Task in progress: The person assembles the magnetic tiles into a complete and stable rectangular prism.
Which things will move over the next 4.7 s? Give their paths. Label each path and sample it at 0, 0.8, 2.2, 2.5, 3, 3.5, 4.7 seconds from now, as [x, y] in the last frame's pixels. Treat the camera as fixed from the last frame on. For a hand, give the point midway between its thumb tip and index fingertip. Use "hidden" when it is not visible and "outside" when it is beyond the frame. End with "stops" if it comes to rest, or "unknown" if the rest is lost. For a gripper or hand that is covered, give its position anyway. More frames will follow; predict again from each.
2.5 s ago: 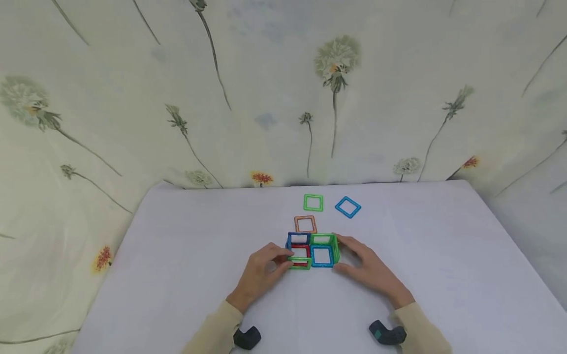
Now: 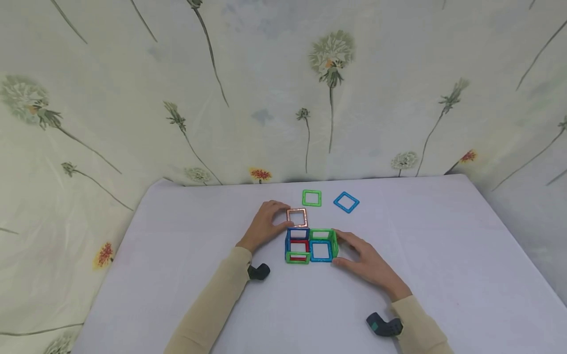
orange square magnetic tile: [298, 218] [290, 212] [278, 207] [276, 205] [275, 206] [278, 206] [312, 230]
left hand: [303, 215] [295, 207] [281, 203] [279, 203] [277, 204] [280, 204] [310, 226]

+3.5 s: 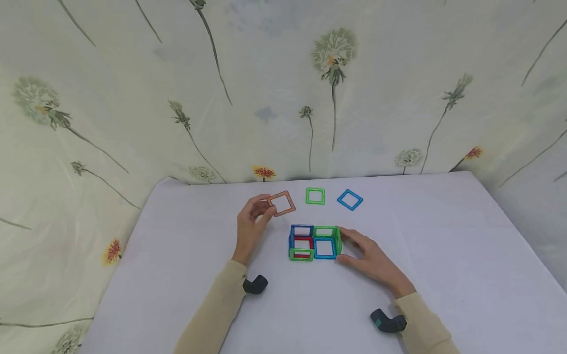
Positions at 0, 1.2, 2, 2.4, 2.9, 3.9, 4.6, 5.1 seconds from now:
orange square magnetic tile: [282, 204] [315, 227] [328, 248] [331, 254] stops
left hand: [284, 202] [313, 223] [328, 245] [332, 251] stops

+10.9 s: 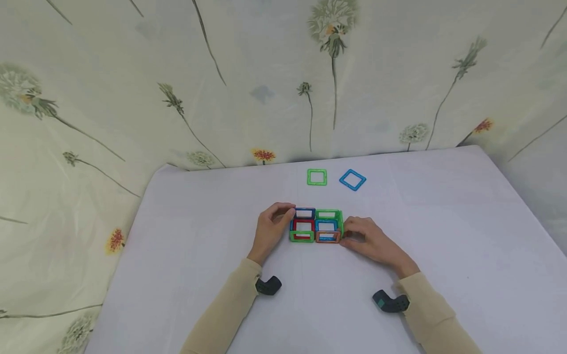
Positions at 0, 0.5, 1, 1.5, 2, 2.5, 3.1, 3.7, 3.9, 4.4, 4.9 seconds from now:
orange square magnetic tile: [328, 237] [327, 237] [327, 237] [327, 237] [327, 237] [327, 237] [318, 232] [318, 217] stops
blue square magnetic tile: [353, 180] [353, 180] [353, 180] [353, 180] [353, 180] [352, 182] [352, 185] [351, 186] [351, 186] [351, 187] [348, 193]
multicolored magnetic tile box: [316, 225] [316, 225] [316, 225] [316, 225] [316, 225] [315, 228] [309, 222] [308, 208] stops
left hand: [305, 207] [305, 208] [305, 208] [304, 208] [303, 208] [303, 208] [300, 201] [297, 191] [298, 190] [294, 206] [296, 215]
right hand: [349, 239] [358, 222] [348, 219] [366, 185] [364, 177] [363, 181] [363, 184] [362, 185] [362, 185] [362, 186] [359, 192]

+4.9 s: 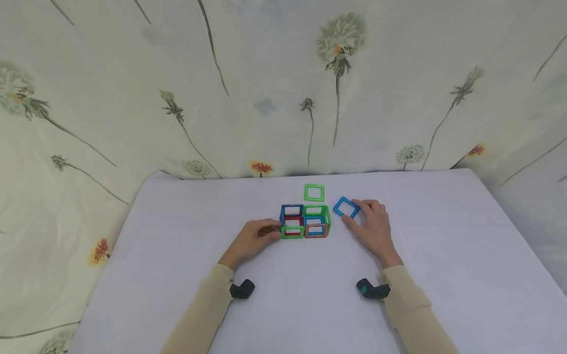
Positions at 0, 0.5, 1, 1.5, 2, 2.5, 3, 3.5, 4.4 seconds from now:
blue square magnetic tile: [346, 208] [347, 208] [343, 208] [341, 207] [325, 207] [316, 212] [308, 210] [299, 213] [294, 214]
right hand: [357, 208] [357, 208] [353, 208] [351, 207] [337, 209] [327, 213] [321, 211] [313, 214] [309, 215]

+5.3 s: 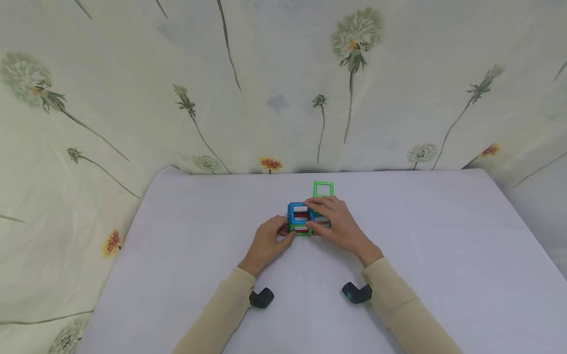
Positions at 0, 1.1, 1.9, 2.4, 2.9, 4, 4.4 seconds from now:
green square magnetic tile: [323, 190] [323, 190] [323, 190] [323, 190] [324, 190] [335, 201] [341, 203]
right hand: [316, 213] [315, 213] [332, 197] [346, 192] [339, 192] [346, 207] [350, 208]

